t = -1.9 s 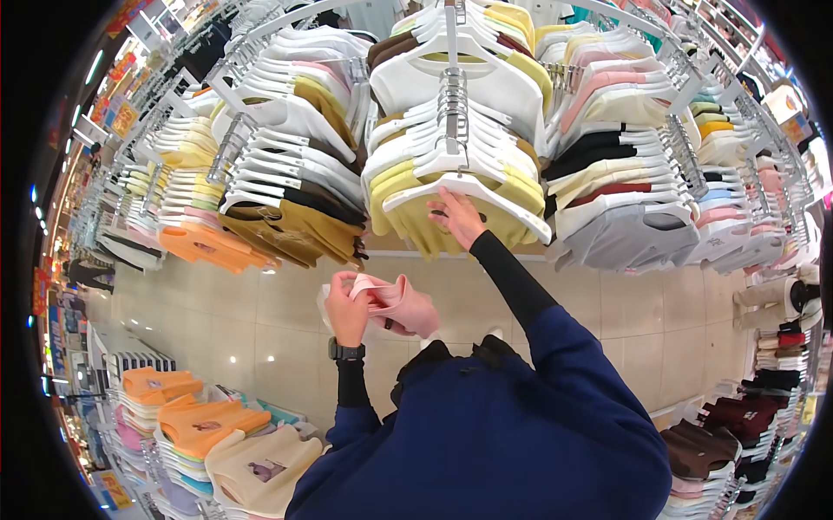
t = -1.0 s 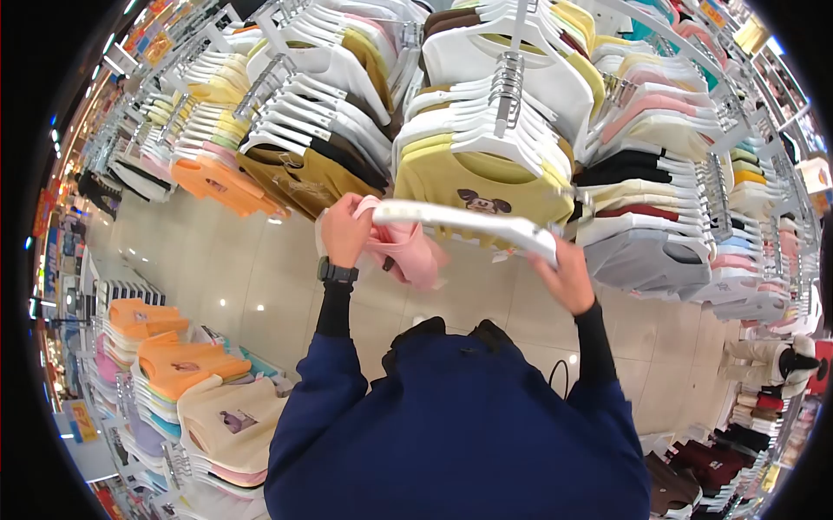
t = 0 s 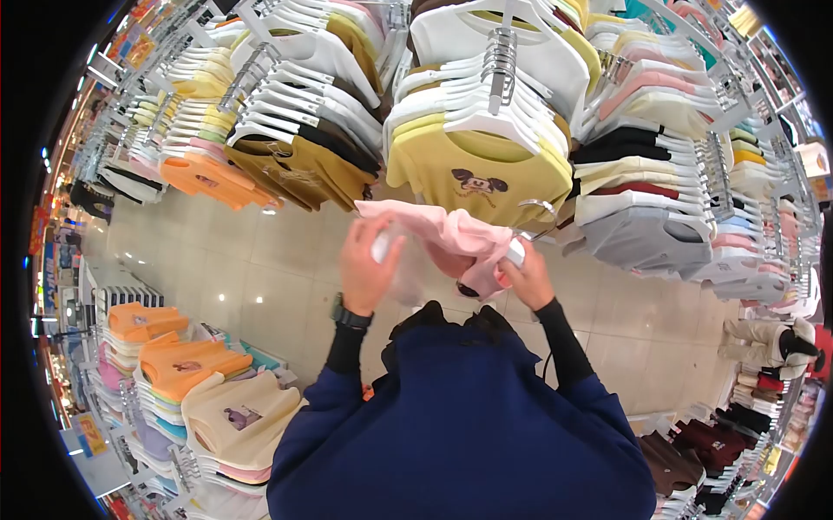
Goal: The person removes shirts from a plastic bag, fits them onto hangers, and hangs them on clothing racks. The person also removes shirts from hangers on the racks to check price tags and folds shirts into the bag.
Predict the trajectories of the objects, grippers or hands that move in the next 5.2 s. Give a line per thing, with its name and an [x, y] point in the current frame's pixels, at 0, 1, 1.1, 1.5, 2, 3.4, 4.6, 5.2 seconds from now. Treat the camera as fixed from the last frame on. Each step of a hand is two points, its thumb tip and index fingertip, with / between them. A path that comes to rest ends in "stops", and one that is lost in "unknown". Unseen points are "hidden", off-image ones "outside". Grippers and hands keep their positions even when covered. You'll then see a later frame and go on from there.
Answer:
pink Mickey Mouse T-shirt: [458, 243] [472, 282] [469, 287] [465, 292] [448, 266] [493, 247] [458, 199] [468, 194]
white plastic hanger: [510, 248] [518, 309] [518, 312] [501, 295] [478, 248] [523, 215] [483, 147] [494, 145]
clear plastic bag: [401, 279] [362, 237] [366, 239] [350, 251] [329, 266] [378, 269] [362, 248] [373, 239]
left hand: [403, 240]/[395, 213] [470, 295]/[471, 272] [468, 302]/[472, 277] [450, 290]/[449, 267] [425, 263]/[423, 246] [473, 224]/[467, 205] [371, 179]/[365, 180] [359, 197]/[367, 179]
right hand: [499, 261]/[507, 239] [515, 281]/[502, 282] [520, 278]/[509, 289] [510, 272]/[493, 269] [537, 249]/[536, 238] [540, 239]/[547, 223] [545, 196]/[547, 183] [553, 209]/[564, 194]

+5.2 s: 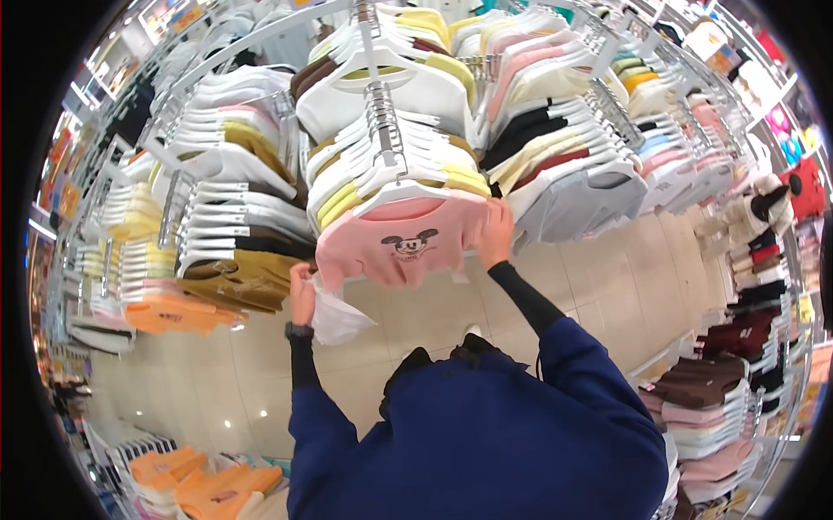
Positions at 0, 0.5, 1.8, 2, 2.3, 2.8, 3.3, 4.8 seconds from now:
clear plastic bag: [337, 317] [411, 326] [565, 289] [550, 266] [572, 243] [596, 239] [596, 275] [641, 282]
light grey T-shirt with rocking horse: [583, 205] [583, 205] [583, 205] [583, 205] [575, 204] [572, 211] [559, 227] [604, 231]
left hand: [311, 285]/[310, 267] [391, 329]/[394, 314] [518, 271]/[526, 266] [512, 237]/[518, 234] [546, 196]/[542, 194] [574, 197]/[566, 184] [578, 238]/[566, 238] [648, 304]/[654, 296]
right hand: [480, 223]/[483, 204] [413, 334]/[413, 326] [599, 295]/[597, 289] [637, 230]/[637, 224] [643, 191]/[648, 177] [637, 186]/[642, 176] [624, 235]/[616, 228] [658, 272]/[649, 273]

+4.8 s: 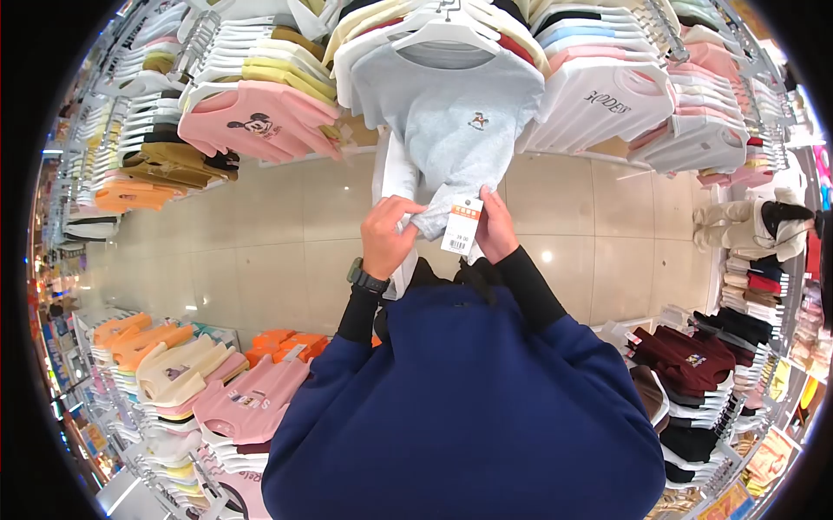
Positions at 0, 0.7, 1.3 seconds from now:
left hand: [411, 221]/[419, 210] [435, 233]/[439, 222] [429, 233]/[426, 226]
right hand: [485, 186]/[470, 184] [486, 199]/[471, 183] [484, 210]/[465, 188]

